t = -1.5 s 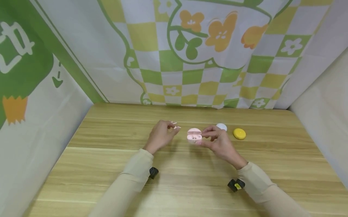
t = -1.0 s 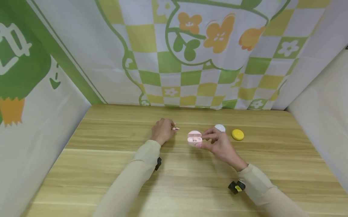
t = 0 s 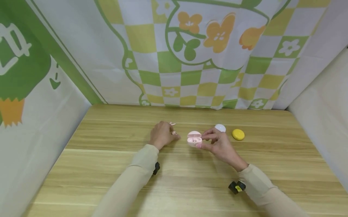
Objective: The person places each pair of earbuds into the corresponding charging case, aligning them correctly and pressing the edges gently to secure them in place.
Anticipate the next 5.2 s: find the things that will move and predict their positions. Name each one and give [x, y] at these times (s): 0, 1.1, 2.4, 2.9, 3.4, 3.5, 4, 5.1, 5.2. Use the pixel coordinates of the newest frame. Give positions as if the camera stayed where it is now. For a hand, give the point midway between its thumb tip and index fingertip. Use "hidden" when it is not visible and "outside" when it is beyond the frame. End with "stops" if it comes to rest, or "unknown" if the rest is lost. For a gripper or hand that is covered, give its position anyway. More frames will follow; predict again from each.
pink earbud charging case: [195, 139] [195, 138] [194, 138] [195, 137] [194, 136] [194, 136] [192, 135] [156, 125] [154, 125]
pink earbud: [174, 133] [178, 131] [189, 135] [190, 136] [190, 137] [190, 137] [189, 136] [152, 124] [150, 124]
left hand: [172, 133] [176, 133] [186, 137] [186, 137] [182, 134] [182, 135] [184, 139] [149, 130] [148, 129]
right hand: [193, 142] [193, 142] [191, 141] [191, 140] [192, 140] [193, 139] [191, 139] [177, 129] [174, 128]

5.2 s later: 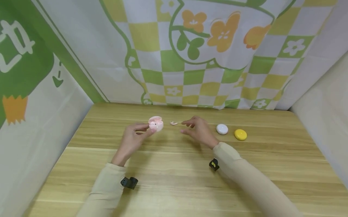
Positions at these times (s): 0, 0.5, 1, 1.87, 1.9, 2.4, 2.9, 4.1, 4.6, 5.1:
pink earbud charging case: [156, 124] [154, 124] [156, 125] [161, 126] [162, 126] [165, 126] [169, 126] [183, 132] [186, 133] [187, 133]
pink earbud: [152, 124] [150, 124] [152, 125] [158, 125] [158, 125] [162, 126] [166, 126] [180, 131] [183, 132] [184, 132]
pink earbud: [173, 123] [173, 122] [173, 124] [192, 141] [193, 141] [197, 142] [196, 140] [200, 129] [194, 127] [192, 129]
left hand: [150, 128] [147, 128] [149, 129] [155, 130] [155, 130] [158, 130] [162, 131] [175, 135] [178, 136] [179, 136]
right hand: [176, 127] [168, 123] [167, 124] [184, 138] [185, 138] [191, 136] [190, 140] [194, 129] [189, 127] [187, 128]

